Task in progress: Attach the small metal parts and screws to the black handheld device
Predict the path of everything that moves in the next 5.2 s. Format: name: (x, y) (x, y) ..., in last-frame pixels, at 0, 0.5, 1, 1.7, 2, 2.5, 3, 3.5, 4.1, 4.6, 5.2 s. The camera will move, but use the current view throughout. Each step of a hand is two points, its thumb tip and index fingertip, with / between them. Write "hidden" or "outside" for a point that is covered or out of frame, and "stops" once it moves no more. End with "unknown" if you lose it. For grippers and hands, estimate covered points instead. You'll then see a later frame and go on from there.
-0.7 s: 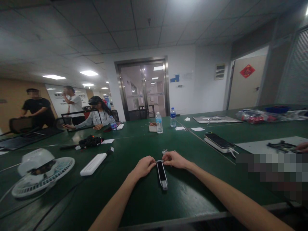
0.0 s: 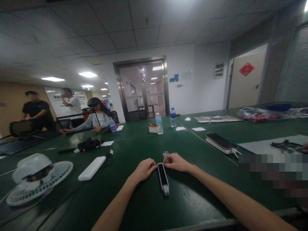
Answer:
right hand: (165, 165)/(165, 165) (172, 155)/(169, 153) (178, 152)/(177, 153) (166, 162)/(166, 164) (168, 165)/(167, 164) (168, 165)/(166, 164) (167, 166)/(165, 164) (167, 165)/(165, 164) (165, 165)/(165, 164) (165, 167)/(165, 165) (168, 156)/(168, 155)

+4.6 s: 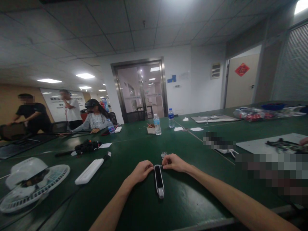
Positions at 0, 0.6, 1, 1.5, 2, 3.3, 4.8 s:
right hand: (163, 169)/(163, 166) (166, 157)/(166, 156) (167, 157)/(167, 155) (173, 152)/(174, 150) (169, 155)/(169, 156) (169, 154)/(171, 156) (169, 159)/(168, 159)

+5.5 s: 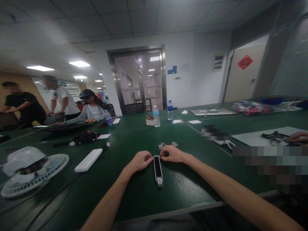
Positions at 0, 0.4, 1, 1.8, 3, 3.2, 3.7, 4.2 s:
tiny metal screw: hidden hidden hidden hidden (155, 149) (154, 150) (153, 153) (150, 159)
left hand: (154, 159)/(152, 160) (153, 159)/(152, 160) (152, 159)/(152, 160) (151, 160)/(151, 159) (154, 152)/(154, 150) (155, 152)/(155, 151) (153, 154)/(152, 153) (151, 159)/(150, 158)
right hand: (162, 158)/(162, 158) (162, 158)/(161, 158) (170, 147)/(168, 146) (165, 149)/(165, 151) (155, 151)/(156, 148) (155, 151)/(156, 149) (155, 152)/(155, 150) (163, 156)/(163, 157)

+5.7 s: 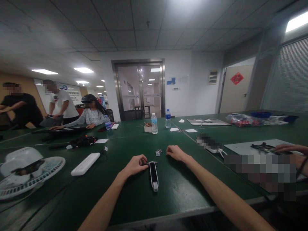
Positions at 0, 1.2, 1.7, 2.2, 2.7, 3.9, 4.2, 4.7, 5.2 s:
left hand: (148, 166)/(147, 162) (146, 164)/(145, 158) (151, 158)/(150, 159) (151, 163)/(150, 162) (150, 166)/(150, 164) stops
right hand: (168, 153)/(167, 153) (165, 156)/(165, 157) (152, 160)/(151, 161) (150, 162)/(153, 161) (150, 163)/(153, 162) (156, 163)/(157, 166) (156, 164)/(157, 166) (156, 162)/(156, 164) (157, 154)/(158, 156)

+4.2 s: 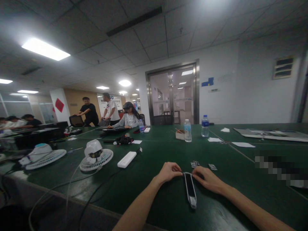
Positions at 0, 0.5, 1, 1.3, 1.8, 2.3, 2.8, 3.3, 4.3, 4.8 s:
small clear bag of screws: (194, 164) (194, 164) (194, 164) (194, 164) (193, 162) (195, 163) (193, 160) (207, 158) hidden hidden
left hand: (184, 175)/(182, 171) (184, 175)/(182, 172) (183, 174)/(182, 172) (182, 174)/(181, 172) (182, 173)/(181, 172) (181, 174)/(180, 170) (182, 174)/(180, 169) (183, 174)/(181, 170) (183, 173)/(180, 167) (182, 167)/(179, 162)
right hand: (193, 174)/(193, 177) (192, 173)/(192, 175) (194, 163)/(194, 166) (195, 157)/(196, 160) (196, 160)/(194, 160) (197, 162)/(193, 163) (198, 162)/(193, 162) (210, 158)/(208, 157) (198, 166)/(198, 166) (196, 168)/(197, 168)

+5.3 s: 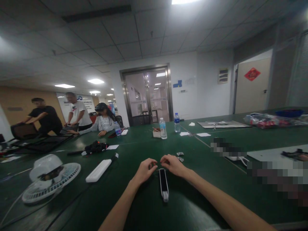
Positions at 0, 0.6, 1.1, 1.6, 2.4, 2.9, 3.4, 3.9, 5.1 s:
tiny metal fastener: (161, 163) (160, 164) (155, 170) (156, 170) (158, 170) stops
left hand: (157, 166)/(157, 164) (160, 165)/(161, 165) (154, 172)/(155, 171) (156, 171)/(157, 170) (158, 172)/(159, 170) stops
right hand: (162, 164)/(161, 163) (161, 165)/(161, 163) (171, 166)/(170, 168) (170, 169)/(169, 171) stops

